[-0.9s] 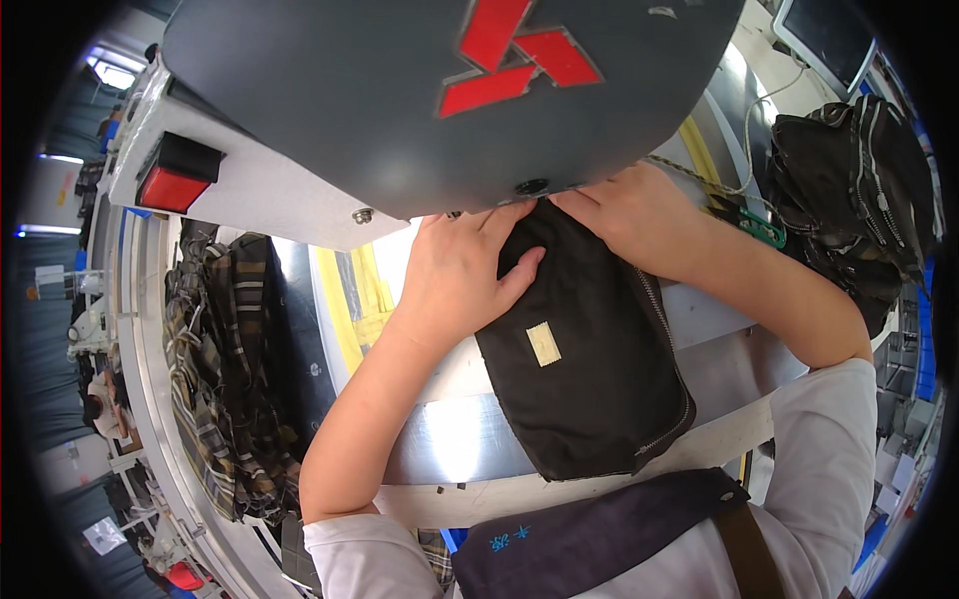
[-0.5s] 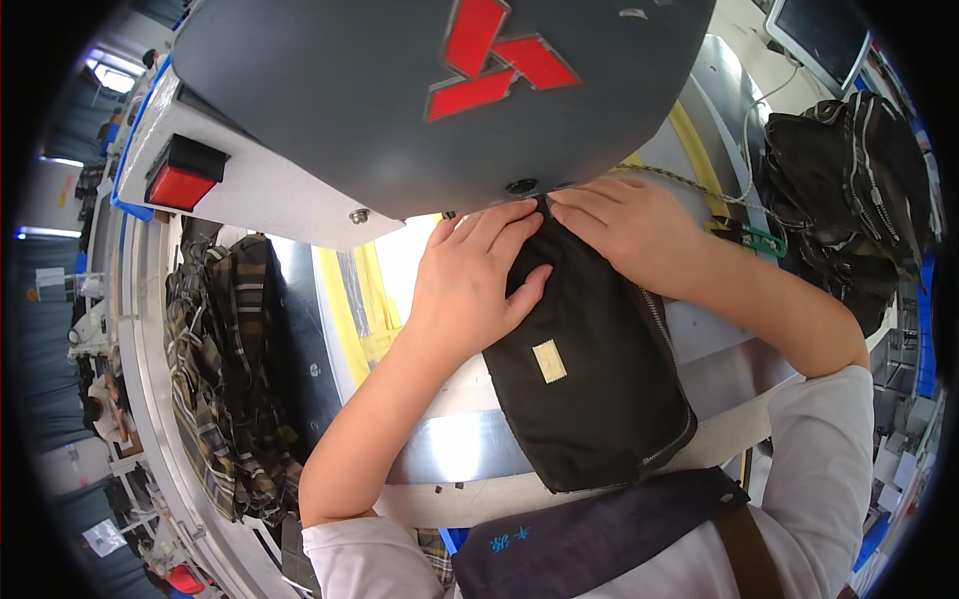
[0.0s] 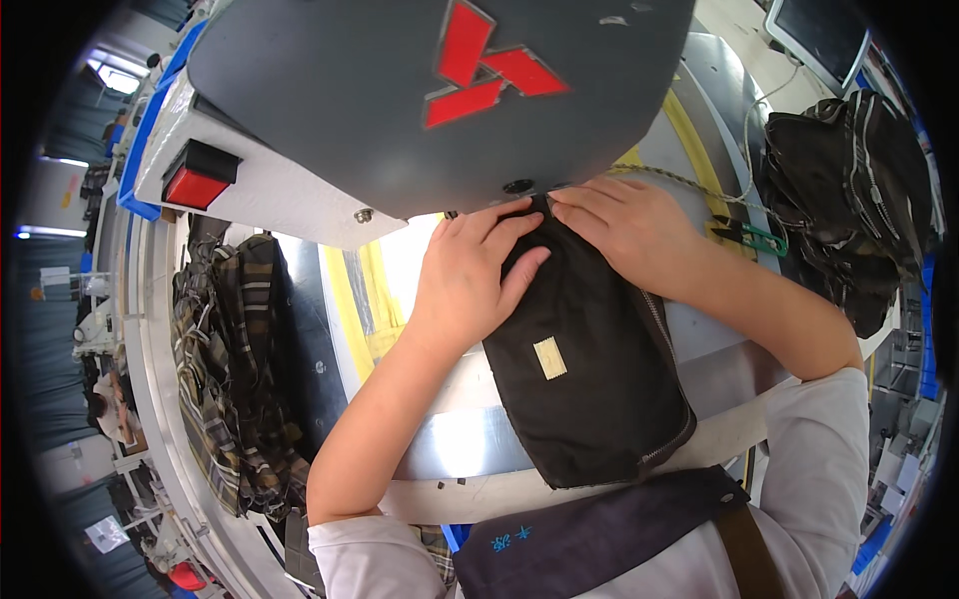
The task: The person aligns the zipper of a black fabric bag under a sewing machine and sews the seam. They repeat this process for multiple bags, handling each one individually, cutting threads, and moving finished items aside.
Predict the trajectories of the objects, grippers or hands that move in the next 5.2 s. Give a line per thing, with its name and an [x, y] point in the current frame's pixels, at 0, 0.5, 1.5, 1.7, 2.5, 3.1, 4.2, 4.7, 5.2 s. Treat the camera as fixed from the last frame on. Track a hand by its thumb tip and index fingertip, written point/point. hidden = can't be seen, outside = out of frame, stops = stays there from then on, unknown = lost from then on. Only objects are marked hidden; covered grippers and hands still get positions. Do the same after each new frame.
black zippered fabric bag: [589, 353] [563, 366] [521, 361] [519, 364] [517, 366] [564, 425] [586, 409] stops
green thread snips: [749, 235] [749, 235] [711, 231] [591, 207] [561, 190] [651, 221] [709, 186] stops
left hand: [533, 255]/[527, 220] [536, 237]/[514, 231] [507, 239]/[516, 207] [505, 240]/[516, 206] [506, 243]/[518, 212] [570, 340]/[593, 319] [575, 315]/[566, 297] [572, 315]/[563, 303] [575, 311]/[563, 310]
right hand: [589, 231]/[566, 207] [593, 237]/[583, 224] [697, 241]/[700, 211] [587, 222]/[601, 195] [559, 202]/[567, 179] [628, 236]/[640, 207] [601, 285]/[605, 287] [599, 283]/[597, 289] [594, 281]/[590, 281]

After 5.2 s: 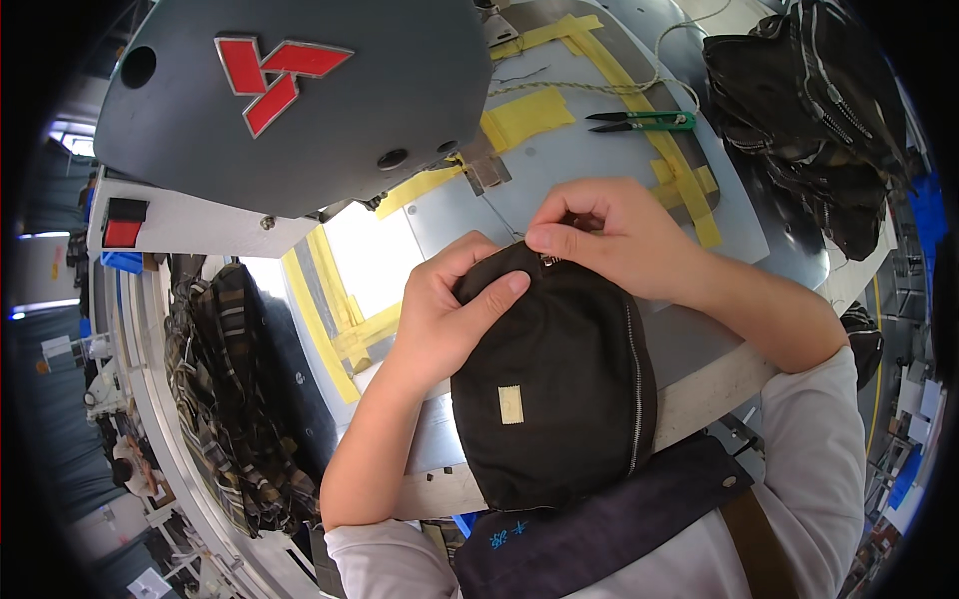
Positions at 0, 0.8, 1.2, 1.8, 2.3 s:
left hand: [523, 278]/[513, 280] [503, 299]/[509, 298] [508, 306]/[510, 313] [502, 293]/[496, 298] [508, 280]/[490, 234]
right hand: [532, 242]/[533, 244] [562, 261]/[556, 249] [582, 271]/[573, 259] [560, 250]/[556, 233] [528, 256]/[541, 249]

